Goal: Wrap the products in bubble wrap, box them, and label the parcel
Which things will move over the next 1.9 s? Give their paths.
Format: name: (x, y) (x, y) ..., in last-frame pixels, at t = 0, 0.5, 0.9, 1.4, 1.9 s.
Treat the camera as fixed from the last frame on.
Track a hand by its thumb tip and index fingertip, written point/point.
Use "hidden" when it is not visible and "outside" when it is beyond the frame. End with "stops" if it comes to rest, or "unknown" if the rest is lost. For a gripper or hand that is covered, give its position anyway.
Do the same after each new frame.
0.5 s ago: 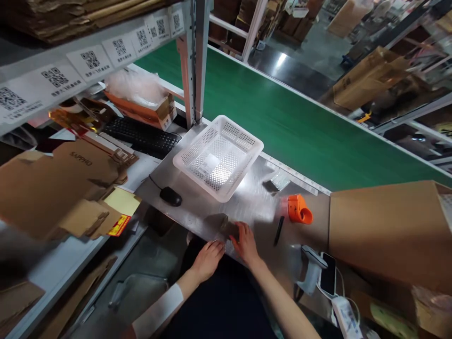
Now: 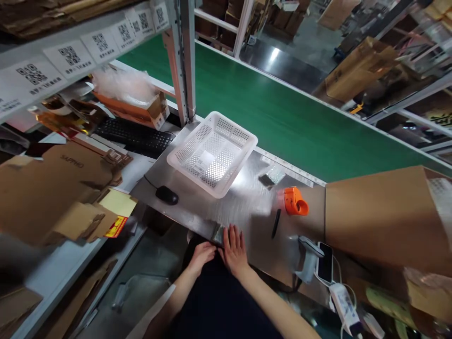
small bubble-wrapped product: (220, 235) (218, 239) (223, 227) (243, 218) (241, 209)
orange tape dispenser: (295, 202) (295, 202) (295, 202) (295, 202) (312, 236)
left hand: (216, 244)/(214, 247) (218, 254)/(214, 251) (228, 232)/(222, 225) (252, 215)/(240, 207) (246, 205)/(237, 203)
right hand: (223, 244)/(224, 227) (218, 251)/(219, 228) (229, 248)/(223, 233) (292, 215)/(294, 210) (328, 256)/(305, 249)

